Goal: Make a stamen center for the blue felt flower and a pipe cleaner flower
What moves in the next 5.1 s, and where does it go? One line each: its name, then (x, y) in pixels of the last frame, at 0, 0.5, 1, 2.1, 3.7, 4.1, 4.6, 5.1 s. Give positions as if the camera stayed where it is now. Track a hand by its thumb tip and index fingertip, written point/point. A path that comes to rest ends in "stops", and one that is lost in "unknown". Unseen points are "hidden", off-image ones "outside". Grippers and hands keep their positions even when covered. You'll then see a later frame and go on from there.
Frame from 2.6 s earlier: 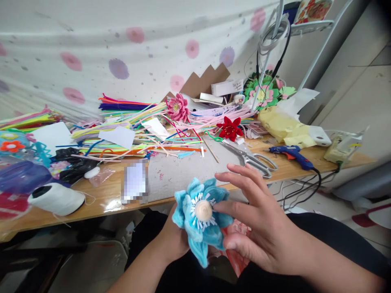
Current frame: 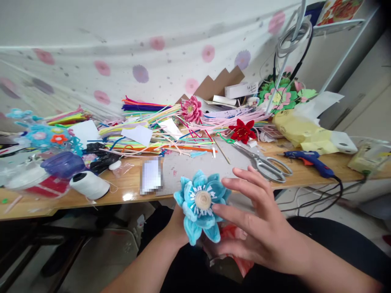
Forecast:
blue fuzzy flower on a wooden stick: hidden hidden (205, 204) (209, 174) (214, 187) (255, 154) (258, 155) (217, 159)
right hand: (222, 252)/(216, 211) (225, 233)/(222, 216) (248, 221)/(245, 229) (236, 195)/(228, 197) unknown

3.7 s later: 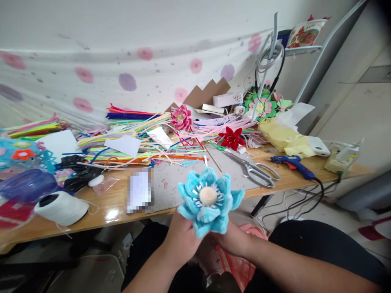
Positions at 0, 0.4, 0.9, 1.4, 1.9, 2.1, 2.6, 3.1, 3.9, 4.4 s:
blue fuzzy flower on a wooden stick: (209, 201) (246, 163) (249, 164) (210, 169) (203, 171) (205, 170) (184, 157) (184, 126) (219, 142) (236, 137)
left hand: (214, 225)/(216, 218) (198, 224)/(201, 233) (207, 227)/(213, 223) (216, 223)/(216, 214) (214, 223)/(214, 220) (211, 220)/(214, 218) (200, 191)/(200, 191) (205, 160)/(205, 157) (227, 187)/(226, 196) (223, 211)/(225, 215)

